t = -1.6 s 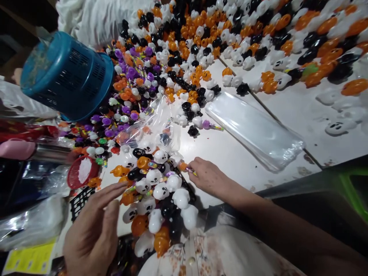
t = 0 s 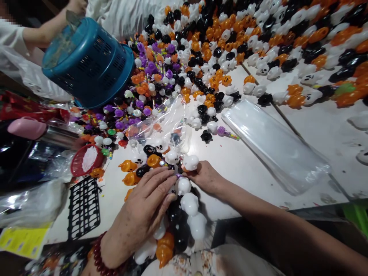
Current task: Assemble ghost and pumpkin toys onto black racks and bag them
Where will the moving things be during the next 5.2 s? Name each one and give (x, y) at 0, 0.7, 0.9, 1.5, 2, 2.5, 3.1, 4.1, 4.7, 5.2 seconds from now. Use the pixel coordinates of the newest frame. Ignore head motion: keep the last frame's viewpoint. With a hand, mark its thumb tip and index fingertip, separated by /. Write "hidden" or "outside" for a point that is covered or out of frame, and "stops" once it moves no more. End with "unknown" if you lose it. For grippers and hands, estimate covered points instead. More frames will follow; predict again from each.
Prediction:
black rack filled with ghost and pumpkin toys: (167, 209) (166, 208) (166, 212) (162, 214) (161, 214) (160, 212) (158, 218) (145, 220) (151, 211) (149, 211)
white ghost toy with orange collar: (190, 163) (186, 170) hidden hidden hidden hidden hidden (159, 186) (163, 183) (162, 184)
left hand: (169, 196)/(180, 179) (169, 196)/(181, 180) (176, 193)/(190, 172) (182, 187)/(197, 168) (176, 180)/(188, 171) (176, 179)/(191, 164) (169, 179)/(183, 164) (132, 175)/(145, 158) (123, 182)/(129, 169) (127, 185)/(130, 175)
right hand: (185, 174)/(184, 174) (187, 176)/(184, 178) (185, 176)/(182, 178) (183, 175)/(179, 178) (185, 176)/(181, 179) (187, 179)/(175, 176) (182, 174)/(173, 168) (174, 161)/(168, 155) (157, 155)/(163, 152) (162, 157)/(159, 144)

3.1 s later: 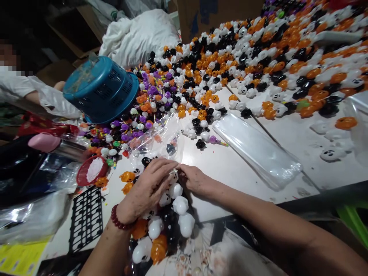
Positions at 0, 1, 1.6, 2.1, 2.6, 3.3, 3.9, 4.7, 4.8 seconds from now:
black rack filled with ghost and pumpkin toys: (161, 213) (150, 214) (153, 211) stops
left hand: (170, 177)/(181, 165) (142, 173)/(151, 160) (129, 186)/(133, 176) (132, 189)/(135, 180) (130, 175)/(131, 174) (136, 171)/(135, 171) (132, 159)/(134, 166) (130, 161)/(130, 161) (127, 161)/(130, 161)
right hand: (180, 178)/(173, 172) (174, 166)/(168, 161) (159, 161)/(164, 159) (163, 163)/(161, 152) unknown

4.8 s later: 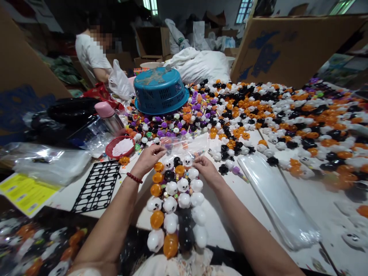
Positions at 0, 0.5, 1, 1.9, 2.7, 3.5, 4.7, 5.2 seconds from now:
black rack filled with ghost and pumpkin toys: (177, 202) (177, 202) (177, 202) (181, 209) (183, 209) (189, 206) hidden outside
clear plastic bag: (184, 147) (181, 148) (183, 153) (187, 162) (190, 170) (192, 178) (185, 201) (174, 190)
white ghost toy with orange collar: (197, 186) (197, 186) (197, 186) (203, 192) (206, 194) hidden hidden hidden
left hand: (167, 152)/(165, 154) (161, 157)/(157, 160) (155, 172)/(159, 173) (165, 187)/(167, 183) (161, 205)/(162, 208) (155, 219)/(155, 227) (119, 197)/(106, 244) (45, 263)/outside
right hand: (193, 165)/(195, 162) (193, 159)/(196, 163) (200, 168)/(202, 173) (207, 192)/(206, 186) (207, 209)/(205, 211) (221, 213)/(220, 222) unknown

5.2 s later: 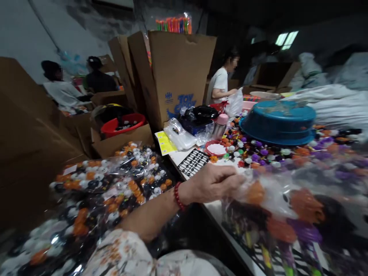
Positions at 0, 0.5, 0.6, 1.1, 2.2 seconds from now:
black rack filled with ghost and pumpkin toys: (290, 222) (291, 191) (281, 196) (278, 202) (287, 211)
clear plastic bag: (290, 211) (293, 195) (280, 201) (278, 205) (285, 217)
small pale pink label: hidden hidden hidden (216, 147) (233, 143)
left hand: (243, 179)/(228, 188) (207, 151)/(207, 154) (213, 148)/(212, 150) (214, 147)/(213, 145) (227, 151)/(227, 147)

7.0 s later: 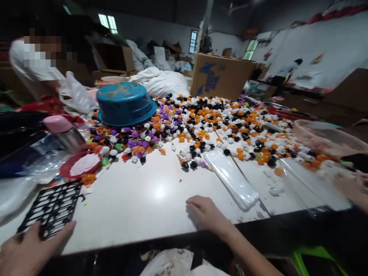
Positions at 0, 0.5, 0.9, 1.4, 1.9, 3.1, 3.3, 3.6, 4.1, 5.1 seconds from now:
black plastic grid rack: (102, 214) (124, 210) (145, 203) (149, 201) (153, 203) (162, 190) (163, 192) (158, 191) (155, 194) (159, 196)
white ghost toy with purple collar: (200, 163) (200, 163) (172, 183) (151, 201) (142, 174) (122, 196) (124, 196) (120, 194) (120, 204) (122, 202)
black toy with orange collar: (185, 166) (185, 166) (185, 166) (185, 166) (185, 166) (185, 166) (185, 166) (185, 166) (177, 171) (155, 188)
right hand: (190, 205)/(185, 206) (205, 167)/(206, 169) (177, 192)/(178, 191) (164, 203)/(163, 203) (133, 190)/(136, 188) (128, 204)/(127, 204) (128, 203)/(127, 202) (134, 193)/(130, 191) (176, 164)/(179, 164) (163, 190)/(158, 188)

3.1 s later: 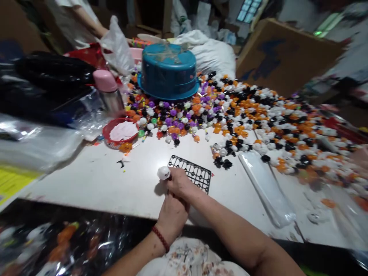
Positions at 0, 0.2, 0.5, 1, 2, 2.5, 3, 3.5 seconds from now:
black plastic grid rack: (191, 175) (192, 176) (191, 174) (191, 182) (196, 183) (196, 180) stops
black toy with orange collar: (218, 162) (218, 162) (218, 162) (210, 161) (189, 173) (182, 184) (184, 182) (174, 166)
left hand: (184, 198)/(187, 190) (179, 200)/(185, 193) (182, 196)/(186, 189) (189, 196)/(188, 190) (167, 187)/(159, 180) (171, 182)/(167, 182) (168, 184)/(165, 185) (169, 184)/(167, 185)
right hand: (165, 180)/(163, 180) (165, 179)/(164, 178) (173, 173)/(168, 170) (213, 155)/(214, 155) (200, 178)/(195, 175) (194, 181)/(192, 182) (192, 181)/(184, 176) (172, 175)/(171, 174)

